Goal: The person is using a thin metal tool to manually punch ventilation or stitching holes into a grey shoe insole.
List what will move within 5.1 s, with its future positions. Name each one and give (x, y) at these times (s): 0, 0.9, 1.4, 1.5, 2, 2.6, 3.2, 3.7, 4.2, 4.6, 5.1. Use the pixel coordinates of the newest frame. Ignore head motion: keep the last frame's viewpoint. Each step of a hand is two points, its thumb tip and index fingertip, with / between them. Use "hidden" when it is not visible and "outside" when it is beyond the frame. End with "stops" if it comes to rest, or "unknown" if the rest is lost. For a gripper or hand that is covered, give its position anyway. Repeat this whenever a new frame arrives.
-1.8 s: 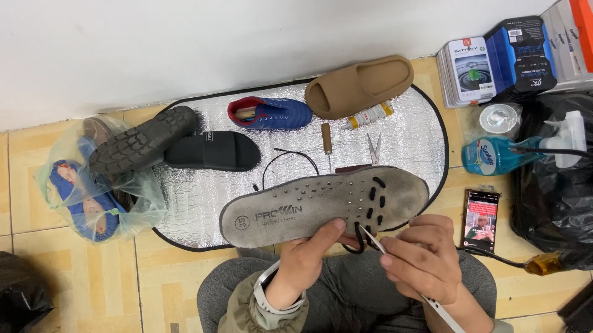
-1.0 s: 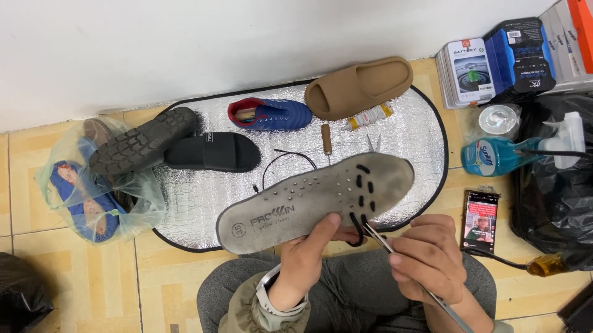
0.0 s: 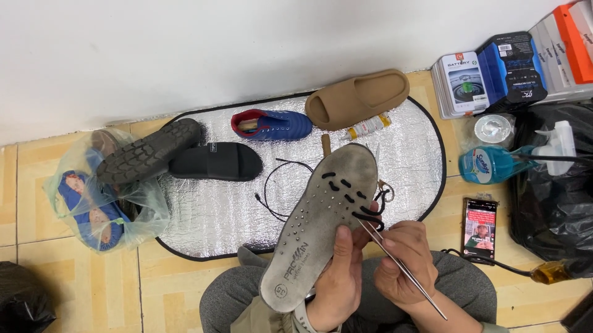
grey shoe insole: (321, 226) (325, 230) (324, 228) (325, 228) (324, 228) (323, 228) (323, 227) (323, 226) (324, 226) (324, 227) (317, 200)
long metal tweezers: (402, 268) (402, 268) (403, 269) (403, 269) (403, 270) (400, 268) (403, 269) (402, 267) (399, 267) (400, 269) (425, 266)
black shoelace: (372, 218) (375, 221) (376, 221) (376, 221) (376, 222) (374, 222) (374, 220) (374, 219) (374, 219) (374, 219) (350, 230)
left hand: (342, 232)/(358, 204) (350, 235)/(361, 206) (350, 234)/(360, 206) (350, 235)/(362, 206) (348, 236)/(355, 206) (347, 236)/(350, 208) (346, 235)/(349, 207) (348, 233)/(354, 205) (348, 233)/(355, 209) (347, 234)/(356, 215) (331, 222)/(336, 212)
right hand: (383, 258)/(386, 243) (384, 256)/(383, 246) (388, 260)/(388, 246) (388, 259)/(388, 247) (388, 261)/(390, 248) (383, 255)/(384, 246) (388, 258)/(390, 246) (386, 252)/(386, 246) (382, 254)/(383, 245) (380, 253)/(383, 246) (398, 261)/(393, 249)

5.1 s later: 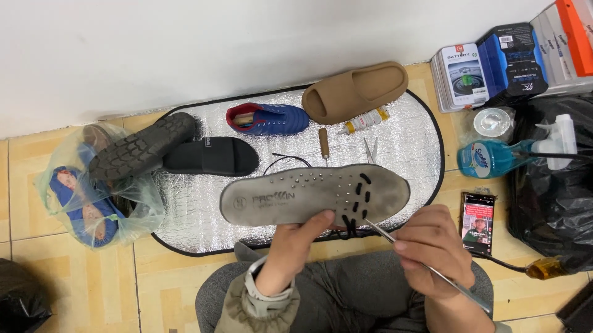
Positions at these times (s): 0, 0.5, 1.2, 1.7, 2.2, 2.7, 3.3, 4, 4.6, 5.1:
grey shoe insole: (315, 195) (305, 198) (306, 188) (315, 178) (321, 181) (324, 183) stops
long metal tweezers: (426, 265) (411, 259) (411, 261) (428, 253) (403, 259) (404, 260) (407, 264) (402, 269) stops
black shoelace: (349, 227) (337, 232) (328, 230) (335, 232) (333, 239) (338, 240) (342, 242) stops
left hand: (329, 218)/(334, 208) (322, 225)/(327, 225) (321, 220)/(322, 204) (319, 211)/(328, 211) (326, 222)/(331, 223) (331, 227)/(336, 227) (335, 232)/(336, 240) (335, 230)/(342, 228) stops
right hand: (398, 259)/(394, 247) (381, 258)/(377, 246) (383, 261)/(381, 249) (403, 257)/(399, 243) (376, 261)/(372, 247) (381, 263)/(371, 250) (382, 265)/(373, 253) (376, 264)/(368, 254) stops

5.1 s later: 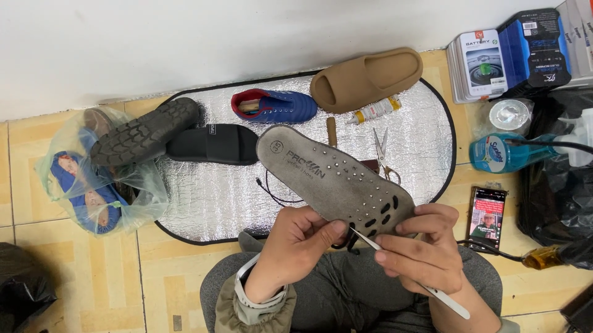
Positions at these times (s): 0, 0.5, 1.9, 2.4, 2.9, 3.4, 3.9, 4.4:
long metal tweezers: (410, 272) (413, 270) (416, 275) (417, 272) (416, 278) (416, 278) (416, 282) (414, 275)
right hand: (380, 265)/(373, 256) (385, 263)/(376, 254) (386, 269)/(378, 259) (385, 263)/(381, 253) (386, 270)/(379, 262) (387, 272)/(379, 262) (389, 275)/(381, 267) (385, 270)/(377, 259)

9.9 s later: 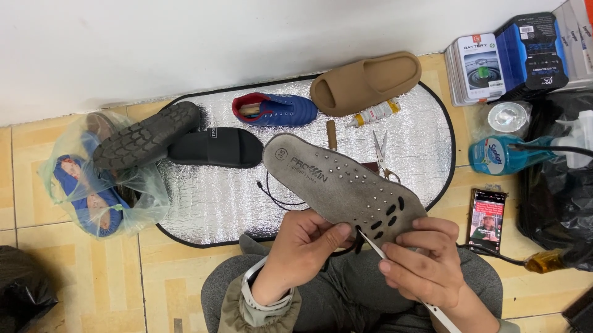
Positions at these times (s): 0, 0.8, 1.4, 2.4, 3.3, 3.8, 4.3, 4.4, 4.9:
grey shoe insole: (341, 185) (339, 186) (344, 188) (345, 188) (337, 195) (337, 206) (342, 206) (342, 206) (341, 195)
long metal tweezers: (410, 282) (408, 281) (414, 281) (413, 284) (430, 273) (417, 277) (418, 276) (418, 276) (408, 273)
black shoelace: (359, 241) (355, 238) (360, 239) (361, 241) (370, 227) (380, 230) (381, 232) (382, 232) (376, 224)
left hand: (347, 230)/(352, 232) (344, 229)/(351, 227) (347, 228)/(353, 227) (347, 230)/(353, 227) (361, 227)/(359, 205) (366, 235)/(368, 213) (368, 235)/(370, 214) (368, 235)/(371, 215) (357, 227)/(363, 214)
right hand: (382, 273)/(378, 266) (381, 271)/(376, 260) (386, 266)/(382, 259) (384, 266)/(382, 261) (401, 265)/(401, 251) (387, 267)/(394, 253) (391, 259)/(397, 254) (393, 262)/(397, 255) (383, 261)/(387, 250)

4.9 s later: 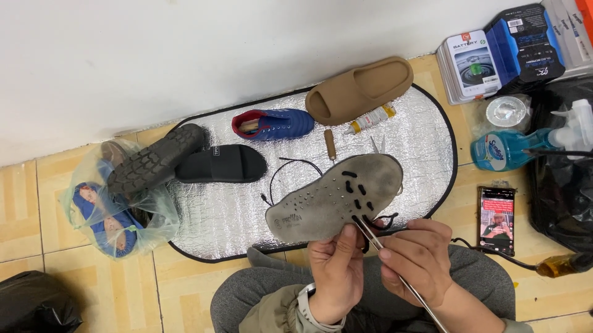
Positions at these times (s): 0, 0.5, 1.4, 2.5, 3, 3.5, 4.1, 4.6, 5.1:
grey shoe insole: (334, 201) (332, 203) (330, 202) (331, 203) (332, 205) (329, 206) (312, 201) (298, 216) (282, 225)
long metal tweezers: (401, 275) (404, 274) (403, 276) (403, 275) (408, 274) (404, 267) (406, 311) hidden hidden
black shoelace: (369, 228) (372, 228) (369, 226) (371, 226) (373, 226) (370, 227) (360, 232) (334, 239) (316, 246)
left hand: (350, 231)/(356, 218) (352, 233)/(356, 216) (350, 230)/(352, 223) (352, 233)/(356, 216) (355, 235)/(355, 220) (354, 234)/(356, 218) (332, 223)/(334, 205) (313, 234)/(323, 234) (294, 240)/(302, 235)
right hand: (377, 263)/(380, 252) (376, 256)/(380, 249) (380, 261)/(384, 253) (380, 258)/(383, 250) (382, 255)/(387, 249) (376, 247)/(379, 241) (387, 306)/(378, 281) outside (534, 242)/(522, 224)

